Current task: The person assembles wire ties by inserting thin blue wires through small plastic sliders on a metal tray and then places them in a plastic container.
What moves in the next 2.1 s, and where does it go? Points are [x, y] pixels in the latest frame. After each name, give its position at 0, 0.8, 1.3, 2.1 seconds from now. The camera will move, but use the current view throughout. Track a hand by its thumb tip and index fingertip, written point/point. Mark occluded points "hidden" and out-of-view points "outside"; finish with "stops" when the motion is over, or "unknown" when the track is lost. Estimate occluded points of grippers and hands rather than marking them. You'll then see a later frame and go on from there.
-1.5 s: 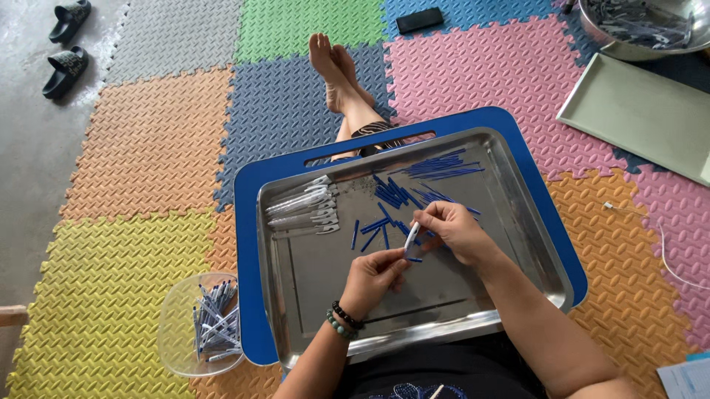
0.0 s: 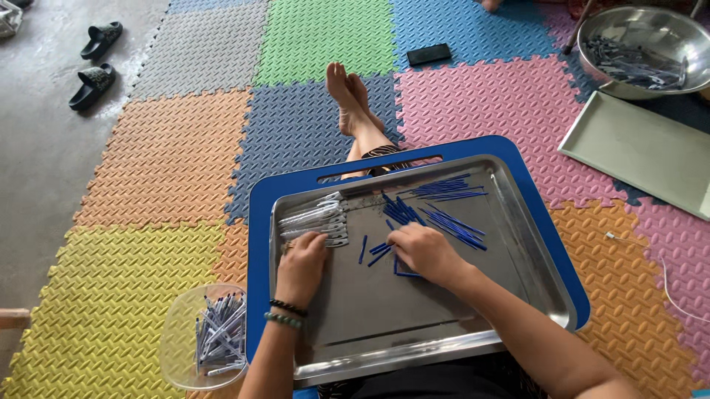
left hand: [324, 252]/[327, 237] [417, 273]/[416, 245] [416, 278]/[416, 249] [413, 279]/[417, 254]
right hand: [395, 250]/[392, 244] [421, 234]/[421, 230] [415, 243]/[416, 241] [419, 250]/[415, 251]

